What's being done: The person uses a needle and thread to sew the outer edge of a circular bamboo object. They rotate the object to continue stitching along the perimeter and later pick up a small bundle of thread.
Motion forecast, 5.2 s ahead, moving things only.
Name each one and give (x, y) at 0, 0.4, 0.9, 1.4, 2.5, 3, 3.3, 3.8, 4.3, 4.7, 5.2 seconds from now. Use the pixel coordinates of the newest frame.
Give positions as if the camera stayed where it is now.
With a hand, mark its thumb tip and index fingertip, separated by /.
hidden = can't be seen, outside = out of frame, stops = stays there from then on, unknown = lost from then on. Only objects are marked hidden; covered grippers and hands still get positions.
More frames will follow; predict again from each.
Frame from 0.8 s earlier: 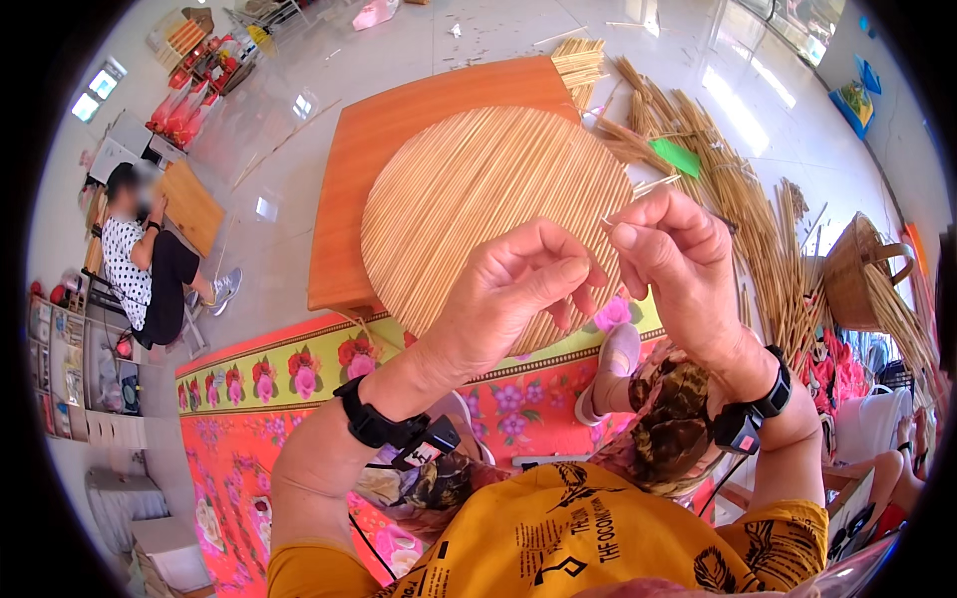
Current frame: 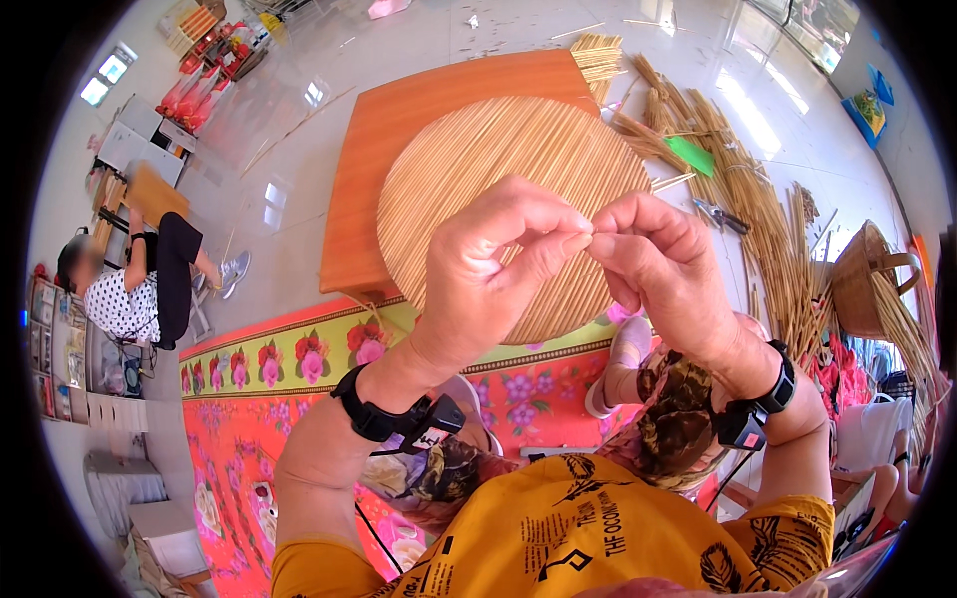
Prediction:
thin metal sewing needle: (592, 235) (584, 232) (598, 221) (609, 215) (599, 238) (598, 240) (597, 240) (597, 243) (586, 249) (583, 240) (594, 229)
fine sewing thread: (588, 235) (562, 219) (571, 209) (601, 243) (601, 256) (602, 257) (602, 260) (600, 259) (586, 240) (583, 238) (583, 223)
left hand: (576, 238)/(575, 226) (553, 212)/(564, 207) (559, 210)/(569, 201) (586, 243)/(594, 243) (591, 258)/(593, 246) (593, 261)/(596, 248) (592, 265)/(598, 249) (587, 262)/(592, 250) (575, 238)/(579, 223) (567, 230)/(573, 217) (566, 225)/(573, 219)
right hand: (599, 235)/(592, 248) (601, 235)/(597, 249) (610, 231)/(607, 240) (622, 221)/(619, 232) (616, 241)/(617, 248) unknown

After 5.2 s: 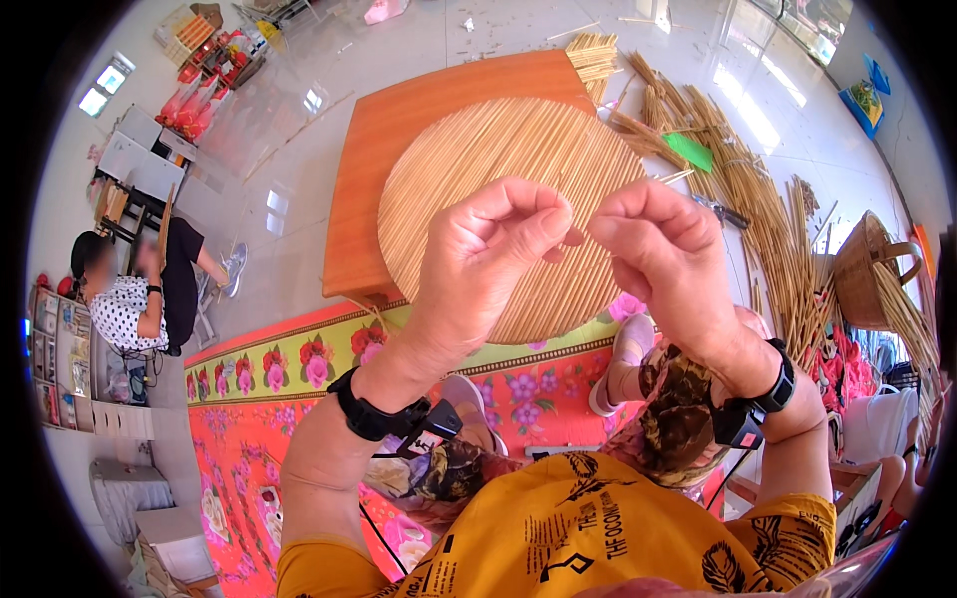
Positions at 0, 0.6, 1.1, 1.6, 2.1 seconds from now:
fine sewing thread: (576, 217) (606, 241) (603, 245) stops
left hand: (559, 219)/(566, 213) (594, 248)/(608, 231) (596, 252)/(609, 238) stops
right hand: (604, 223)/(598, 231) (624, 224)/(625, 231) (621, 226)/(623, 231) stops

